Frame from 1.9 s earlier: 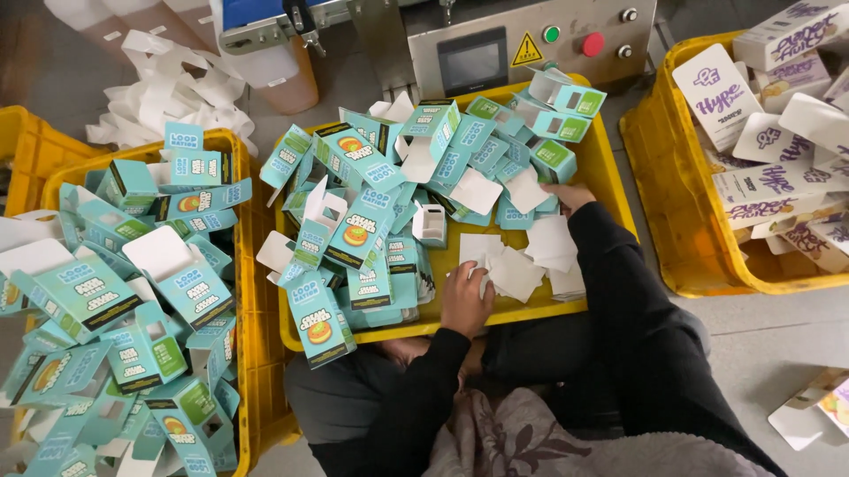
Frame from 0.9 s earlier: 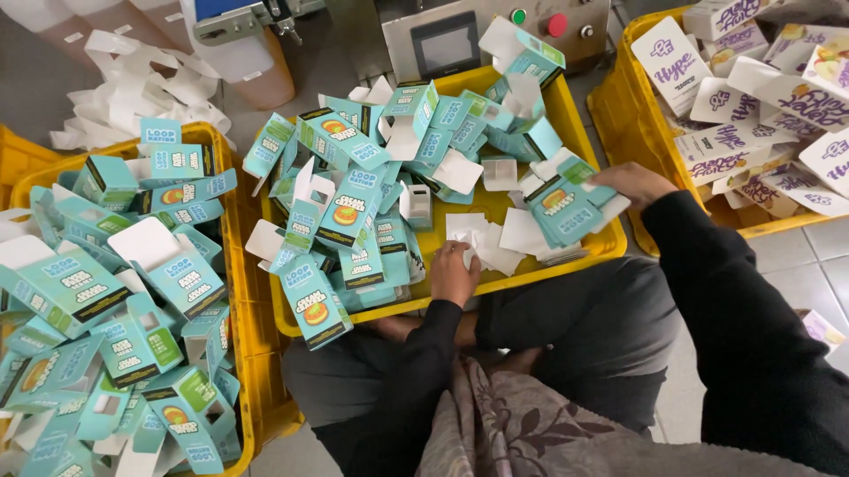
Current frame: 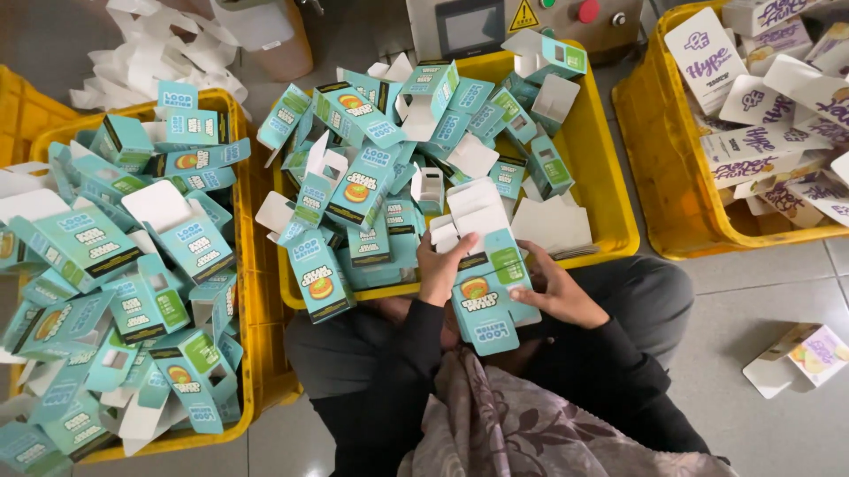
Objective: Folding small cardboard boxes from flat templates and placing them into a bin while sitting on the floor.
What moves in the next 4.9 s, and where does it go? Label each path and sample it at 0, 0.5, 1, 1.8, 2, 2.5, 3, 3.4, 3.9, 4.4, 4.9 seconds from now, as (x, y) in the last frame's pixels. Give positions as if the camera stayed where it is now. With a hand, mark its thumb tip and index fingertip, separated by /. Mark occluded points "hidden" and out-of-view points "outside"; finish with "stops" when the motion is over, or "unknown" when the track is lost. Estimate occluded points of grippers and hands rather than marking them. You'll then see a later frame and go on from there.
stack of flat teal box templates: (486, 272) (482, 261) (463, 277) (481, 263) (464, 302) (473, 319) (476, 325) (471, 315) stops
teal box with open white flap: (548, 164) (548, 164) (551, 163) (568, 132) (550, 123) (353, 138) (336, 109) (346, 152) stops
left hand: (485, 234)/(450, 222) (487, 251)/(467, 245) (457, 263)/(443, 265) (471, 236)/(460, 242) (456, 278)/(447, 278) (467, 299)/(457, 290) (462, 305)/(459, 289) (468, 296)/(456, 291) stops
right hand: (514, 292)/(521, 239) (504, 261)/(507, 236) (549, 191)/(571, 177) (579, 174)/(582, 163) (567, 158)/(563, 159) (399, 140)/(396, 133) (360, 130)/(368, 110) (518, 130)/(518, 126) (526, 187)/(535, 164) (522, 200)/(526, 175) (537, 196)/(549, 200)

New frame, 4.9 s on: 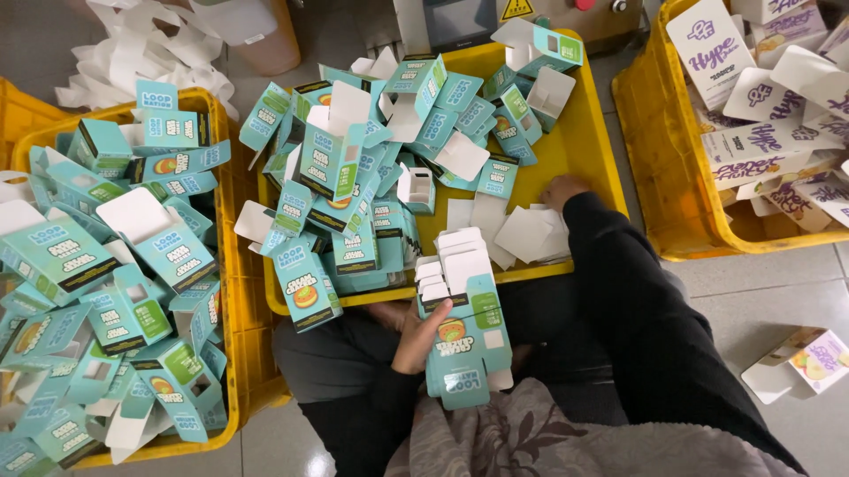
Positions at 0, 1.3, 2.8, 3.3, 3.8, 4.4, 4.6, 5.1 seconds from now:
stack of flat teal box templates: (463, 319) (551, 203) (533, 185) stops
teal box with open white flap: (496, 183) (633, 148) (488, 248) (486, 243) (519, 58) (494, 45) (465, 62) (465, 62)
left hand: (460, 299)/(444, 291) (546, 165)/(525, 187) (457, 257)/(446, 242) (451, 262)/(442, 235) (449, 252)/(444, 236) (448, 245)/(449, 248) (448, 245)/(449, 250) (449, 254)/(454, 249)
right hand: (538, 191)/(550, 194) (661, 180)/(649, 190) (526, 226)/(523, 217) (511, 225)/(512, 227) (558, 72)/(560, 68) (507, 48)/(509, 51) (496, 50)/(501, 57) (520, 209)/(572, 172)

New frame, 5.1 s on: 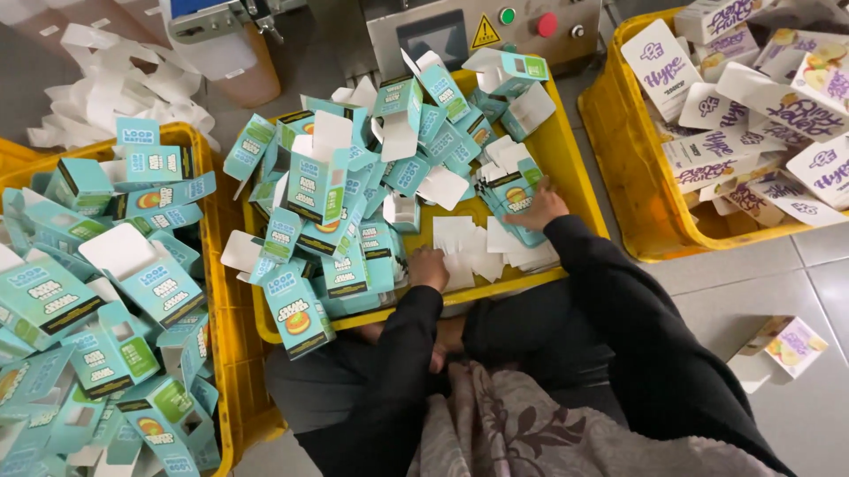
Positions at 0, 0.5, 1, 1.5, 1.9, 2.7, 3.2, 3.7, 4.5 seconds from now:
stack of flat teal box templates: (513, 189) (513, 193) (513, 202) (520, 230) stops
teal cream cracker box template: (515, 189) (515, 190) (520, 194) (558, 194) (495, 203) (457, 257) (470, 263) (541, 251) (493, 286)
left hand: (437, 265)/(441, 261) (434, 263)/(442, 255) (435, 264)/(441, 255) (440, 260)/(444, 252) (443, 248)/(453, 246) (475, 262)/(442, 266) (487, 275)/(455, 269) (476, 243)/(464, 224) (489, 278)/(475, 244)
right hand: (503, 218)/(547, 181) (503, 220)/(539, 184) (511, 220)/(548, 189) (554, 222)/(574, 186) (494, 233)/(505, 200) (495, 255)/(493, 225) (482, 252)/(480, 221) (558, 238)/(571, 201) (506, 257)/(504, 248)

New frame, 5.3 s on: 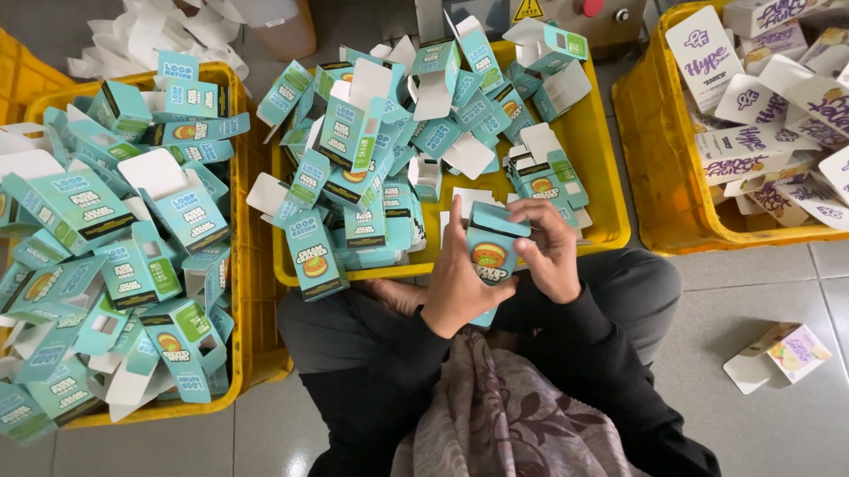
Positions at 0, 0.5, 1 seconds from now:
left hand: (521, 277)/(455, 195) (516, 282)/(454, 200) (511, 280)/(444, 216)

